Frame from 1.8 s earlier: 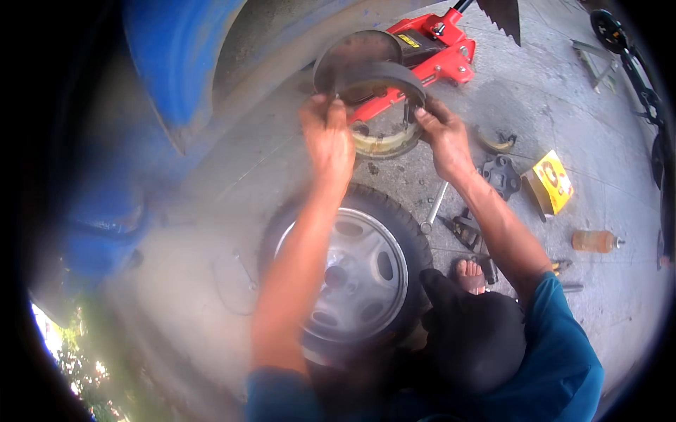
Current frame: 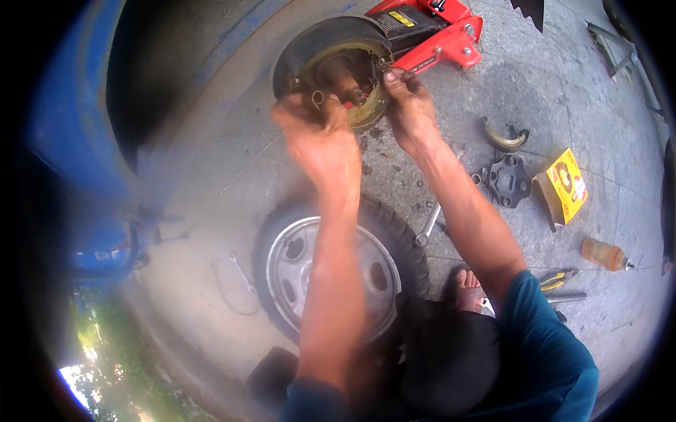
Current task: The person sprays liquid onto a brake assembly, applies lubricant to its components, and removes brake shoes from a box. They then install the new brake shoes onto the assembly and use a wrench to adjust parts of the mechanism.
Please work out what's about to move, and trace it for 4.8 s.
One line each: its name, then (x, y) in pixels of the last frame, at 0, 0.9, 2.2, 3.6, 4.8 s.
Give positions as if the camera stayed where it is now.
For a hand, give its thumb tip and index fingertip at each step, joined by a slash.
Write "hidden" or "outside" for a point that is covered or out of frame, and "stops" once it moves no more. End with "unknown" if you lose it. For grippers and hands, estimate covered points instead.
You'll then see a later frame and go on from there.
pair of curved brake shoes joined by a spring: (340, 79) (344, 75) (355, 67) (354, 67) (358, 58)
left hand: (335, 94)/(306, 92) (325, 102)/(300, 106) (336, 96)/(300, 90) (331, 94)/(299, 89) (335, 87)/(304, 86)
right hand: (389, 72)/(386, 69) (368, 86)/(373, 57) (374, 79)/(388, 56) (367, 77)/(388, 51) (366, 74)/(397, 42)

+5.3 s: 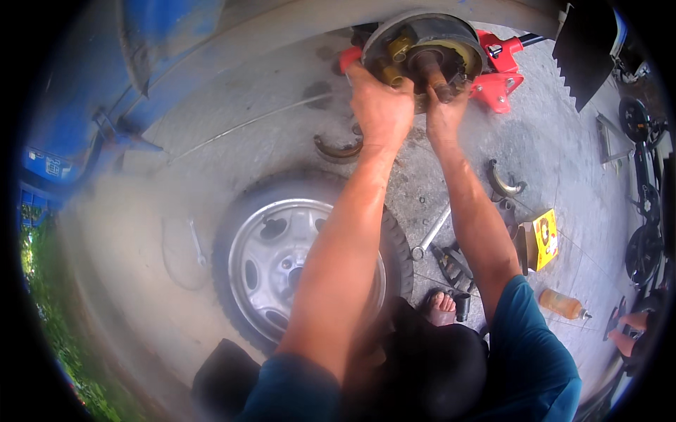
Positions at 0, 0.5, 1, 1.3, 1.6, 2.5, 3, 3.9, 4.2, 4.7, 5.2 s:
pair of curved brake shoes joined by a spring: (430, 63) (425, 68) (412, 69) (410, 66) (407, 68) (408, 66) (404, 62) (412, 66) (413, 65) (418, 67) (419, 67)
left hand: (404, 78)/(368, 60) (401, 82)/(367, 61) (396, 79)/(366, 64) (387, 77)/(351, 67) (389, 81)/(356, 71) (401, 75)/(378, 63) (401, 82)/(370, 69) (393, 84)/(374, 80) (394, 78)/(369, 64) (393, 81)/(373, 69) (397, 85)/(367, 69)
right hand: (425, 80)/(460, 64) (428, 82)/(448, 69) (420, 80)/(447, 67) (419, 77)/(443, 68) (420, 81)/(441, 70) (418, 75)/(432, 67) (413, 70)/(418, 67) (425, 71)/(408, 68) (411, 70)/(439, 66) (417, 72)/(439, 61) (425, 70)/(435, 59)

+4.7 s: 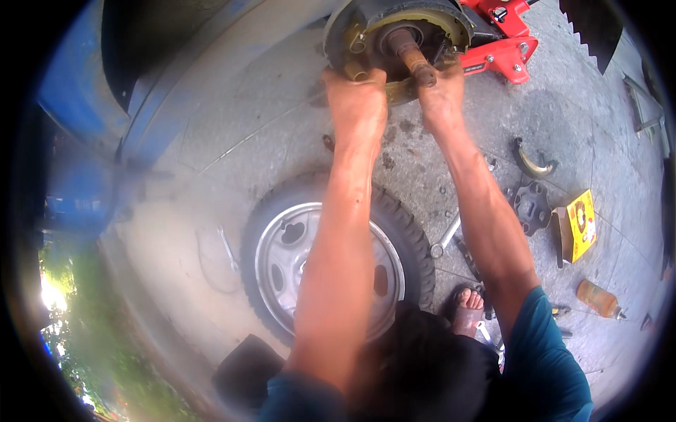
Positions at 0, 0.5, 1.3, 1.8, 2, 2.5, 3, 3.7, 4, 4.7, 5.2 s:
pair of curved brake shoes joined by a spring: (405, 49) (406, 48) (414, 51) (420, 46) (427, 47) (429, 41) (432, 42) (425, 40) (418, 43) (395, 47) (384, 50)
left hand: (377, 70)/(357, 62) (384, 73)/(352, 62) (390, 68)/(354, 65) (394, 67)/(362, 72) (398, 69)/(364, 71) (404, 66)/(371, 65) (407, 61)/(375, 55) (398, 59)/(361, 58) (383, 67)/(362, 55) (370, 67)/(334, 62) (360, 80)/(359, 70)
right hand: (404, 55)/(431, 37) (413, 51)/(425, 35) (416, 53)/(428, 39) (414, 43)/(422, 30) (417, 43)/(423, 33) (421, 44)/(425, 30) (427, 48)/(423, 38) (425, 46)/(423, 28) (416, 55)/(413, 46) (397, 56)/(421, 54) (397, 64)/(417, 54)

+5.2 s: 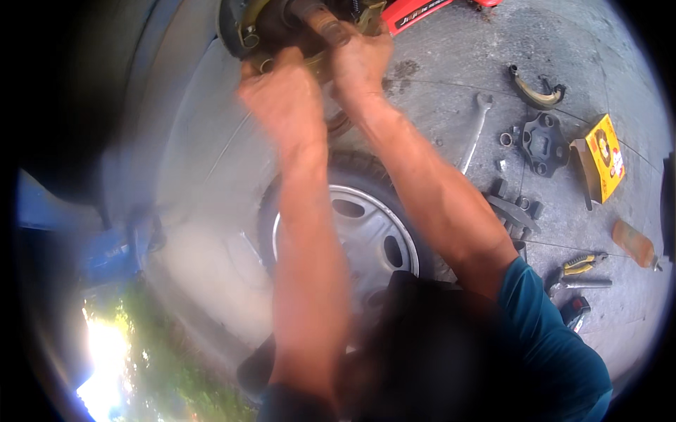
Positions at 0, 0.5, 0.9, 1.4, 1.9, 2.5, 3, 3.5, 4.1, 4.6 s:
pair of curved brake shoes joined by a spring: (308, 23) (306, 27) (311, 31) (314, 27) (312, 33) (318, 30) (337, 10) outside (332, 12) (367, 61)
left hand: (292, 64)/(289, 54) (302, 55)/(291, 72) (297, 63)/(305, 75) (297, 57)/(303, 70) (302, 54)/(304, 58) (309, 43)/(284, 38) (311, 42)/(281, 35) (317, 34)/(285, 40) (319, 45)/(295, 56) (336, 110)/(332, 108)
right hand: (329, 31)/(351, 11) (324, 21)/(335, 17) (334, 35)/(349, 18) (336, 26)/(353, 16) (335, 23)/(349, 21) (344, 16)/(357, 16) (351, 15)/(369, 5) (359, 5)/outside (355, 19)/outside (369, 48)/(390, 33)

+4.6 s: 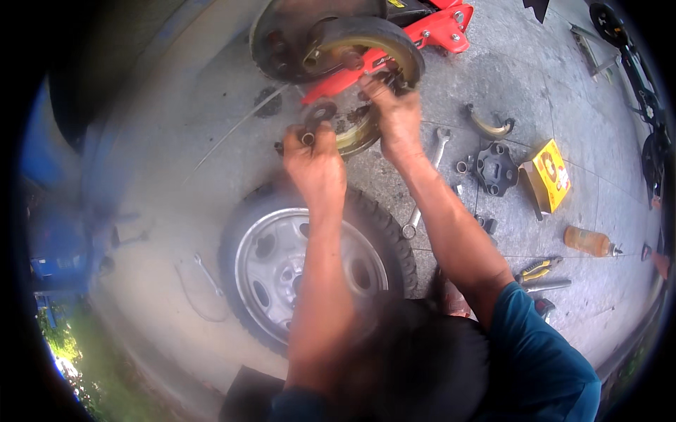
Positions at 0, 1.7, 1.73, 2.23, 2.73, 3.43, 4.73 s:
pair of curved brake shoes joined by a spring: (357, 90) (320, 44) (321, 41) (314, 31) (302, 13) (329, 43) (325, 49)
left hand: (323, 130)/(318, 128) (278, 64)/(264, 56) (278, 63)/(264, 55) (277, 62)/(276, 54) (287, 54)/(292, 52) (292, 63)/(297, 63) (289, 49)/(274, 39)
right hand: (363, 78)/(378, 68) outside outside outside outside (382, 8)/outside (384, 47)/(383, 48)

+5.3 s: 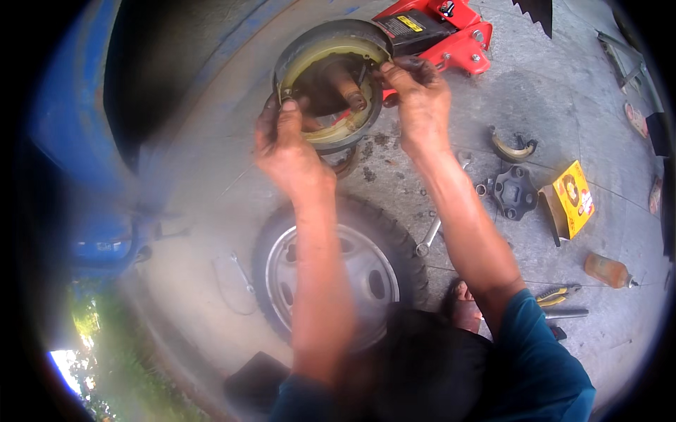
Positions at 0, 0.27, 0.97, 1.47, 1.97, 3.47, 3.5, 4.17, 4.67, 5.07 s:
pair of curved brake shoes joined by a spring: (332, 87) (337, 89) (343, 84) (333, 83) (337, 78) (342, 83) (342, 83) (344, 82) (345, 84) (347, 78)
left hand: (295, 103)/(282, 94) (298, 104)/(286, 96) (308, 103)/(303, 99) (306, 98)/(308, 97) (333, 113)/(321, 106) (339, 108)/(324, 98) (341, 107)/(325, 96) (307, 100)/(274, 98) (326, 79)/(284, 51) (322, 102)/(286, 90)
right hand: (387, 63)/(393, 61) (395, 65)/(401, 62) (401, 58)/(407, 54) (392, 47)/(399, 41) (395, 51)/(399, 47) (390, 63)/(396, 58) (389, 62)/(396, 57) (389, 57)/(393, 55) (392, 59)/(395, 56) (395, 59)/(397, 56)

